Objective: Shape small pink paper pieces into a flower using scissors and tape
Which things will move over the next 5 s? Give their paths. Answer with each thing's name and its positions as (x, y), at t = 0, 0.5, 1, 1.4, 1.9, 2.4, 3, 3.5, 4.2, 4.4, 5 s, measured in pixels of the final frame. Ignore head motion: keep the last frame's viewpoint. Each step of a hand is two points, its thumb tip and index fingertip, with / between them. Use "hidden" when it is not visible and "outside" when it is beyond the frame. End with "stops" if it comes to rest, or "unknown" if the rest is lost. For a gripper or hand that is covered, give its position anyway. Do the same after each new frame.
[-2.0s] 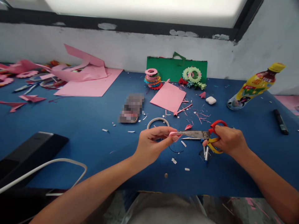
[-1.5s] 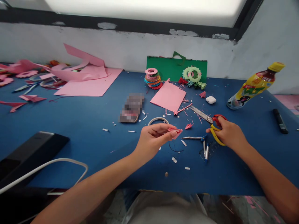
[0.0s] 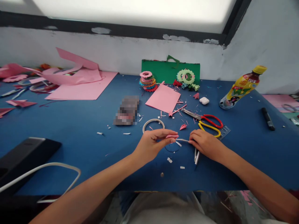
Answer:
red and yellow scissors: (202, 119) (202, 119) (202, 119) (202, 119) (201, 118) (207, 116) (201, 133) stops
blue and silver drawing compass: (194, 144) (201, 144) (201, 149) (203, 143) (200, 141) stops
left hand: (176, 139)/(177, 134) (176, 141)/(177, 136) (178, 144)/(178, 138) (176, 140)/(176, 135) (174, 140)/(175, 139) (170, 132)/(172, 135) (169, 131)/(169, 129) (169, 133)/(169, 129) (169, 132)/(169, 128) (169, 132)/(169, 128) (170, 137)/(170, 131)
right hand: (190, 141)/(190, 142) (199, 144)/(188, 137) (197, 149)/(185, 142) (196, 137)/(189, 134) (206, 124)/(206, 120) (208, 125)/(210, 114) (205, 137)/(206, 127) (205, 138)/(205, 128) (206, 137)/(210, 126) stops

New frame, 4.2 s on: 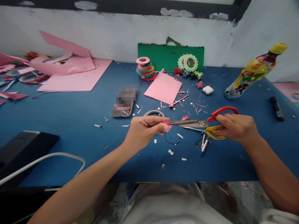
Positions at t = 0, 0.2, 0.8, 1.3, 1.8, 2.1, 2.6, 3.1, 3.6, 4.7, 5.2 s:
red and yellow scissors: (206, 124) (205, 124) (206, 126) (206, 127) (205, 127) (203, 129) (206, 124) (206, 126) (201, 123) (201, 122) (208, 109)
small folded pink paper piece: (167, 126) (167, 126) (169, 129) (169, 130) (169, 131) (169, 131) (172, 131) (169, 130) stops
left hand: (169, 124)/(169, 119) (170, 125)/(170, 120) (170, 129)/(171, 122) (171, 133)/(171, 125) (171, 133)/(172, 128) (171, 135)/(173, 127) (174, 136)/(175, 127) (174, 135)/(174, 125) (168, 123)/(170, 126) (159, 114)/(160, 123) (161, 115)/(163, 118)
right hand: (210, 129)/(214, 118) (210, 129)/(215, 118) (212, 130)/(213, 119) (210, 128)/(215, 118) (209, 128)/(215, 118) (208, 130)/(212, 123) (209, 127)/(215, 116) (209, 127)/(215, 117) (205, 127)/(211, 118) (206, 126)/(211, 116) (211, 116)/(214, 107)

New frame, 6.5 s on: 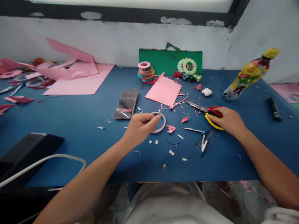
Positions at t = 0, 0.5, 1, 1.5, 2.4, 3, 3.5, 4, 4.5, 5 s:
left hand: (159, 118)/(156, 131) (160, 118)/(163, 119) (164, 120)/(165, 118) (163, 119)/(167, 117) (162, 121)/(165, 119) (160, 122)/(166, 119) (164, 120)/(167, 119) (160, 119)/(160, 120) (167, 124)/(169, 122) (173, 128)/(174, 128)
right hand: (209, 116)/(211, 111) (209, 116)/(212, 111) (209, 116)/(212, 111) (208, 116)/(211, 111) (208, 117)/(211, 111) (208, 117)/(211, 111) (208, 116)/(211, 111) (208, 116)/(211, 111) (210, 117)/(212, 111) (198, 129)/(196, 121)

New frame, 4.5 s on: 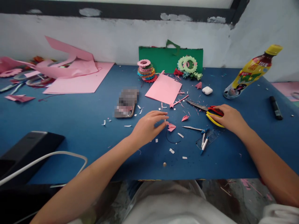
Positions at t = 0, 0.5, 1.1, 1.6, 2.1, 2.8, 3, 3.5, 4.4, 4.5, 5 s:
small folded pink paper piece: (171, 127) (172, 128) (172, 129) (175, 138) (183, 140) stops
blue and silver drawing compass: (204, 131) (204, 131) (209, 123) (226, 106) (219, 133) (218, 141) (217, 140) (216, 139) (225, 143) (230, 146) (223, 146)
left hand: (167, 122)/(170, 120) (174, 126)/(174, 126) (174, 127)/(173, 126) (176, 136)/(178, 134) (180, 139)/(182, 136) (176, 137)/(180, 136) (176, 137)/(180, 135) (178, 138)/(181, 138) (175, 137)/(181, 137) (175, 137)/(180, 137) (177, 138)/(181, 138)
right hand: (210, 115)/(212, 109) (198, 127)/(196, 120) (201, 120)/(198, 118) (217, 108)/(213, 105) (204, 135)/(191, 139) (200, 143)/(187, 144) (199, 142)/(187, 143) (198, 141)/(186, 142) (206, 144)/(192, 144) (209, 146)/(193, 143) (203, 147)/(189, 146)

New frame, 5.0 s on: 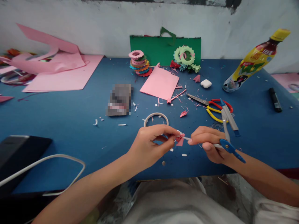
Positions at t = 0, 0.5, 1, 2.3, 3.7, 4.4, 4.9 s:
blue and silver drawing compass: (225, 144) (224, 143) (223, 144) (203, 145) (196, 148) (201, 141) (218, 131)
left hand: (175, 137)/(180, 136) (175, 138)/(181, 136) (178, 140)/(182, 137) (175, 137)/(180, 136) (176, 137)/(178, 136) (173, 128)/(178, 125) (179, 134)/(180, 132)
right hand: (205, 147)/(189, 145) (203, 145)/(188, 145) (203, 146)/(188, 146) (187, 137)/(184, 135) (183, 143)/(185, 143) (183, 137)/(189, 135) (203, 129)/(193, 130)

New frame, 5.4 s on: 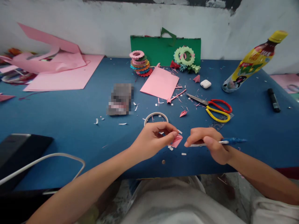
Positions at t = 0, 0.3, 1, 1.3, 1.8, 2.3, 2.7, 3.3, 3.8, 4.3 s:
small folded pink paper piece: (177, 141) (178, 143) (180, 149) (180, 150) (179, 149) (178, 148) (180, 151) stops
blue and silver drawing compass: (224, 142) (229, 149) (228, 170) (230, 173) (225, 178) (218, 181) (223, 180) (221, 182) (228, 177) (226, 177)
left hand: (178, 134)/(178, 135) (179, 135)/(178, 138) (181, 140)/(180, 143) (180, 141)/(180, 144) (182, 140)/(180, 143) (182, 139)/(181, 143) (182, 142)/(182, 147) stops
right hand: (206, 139)/(187, 148) (202, 152)/(192, 150) (191, 165)/(188, 157) (191, 167)/(189, 158) (186, 164)/(188, 159) (183, 166)/(185, 160) (186, 165)/(188, 158) (185, 167)/(187, 159) (193, 171)/(190, 159) (191, 170)/(189, 159)

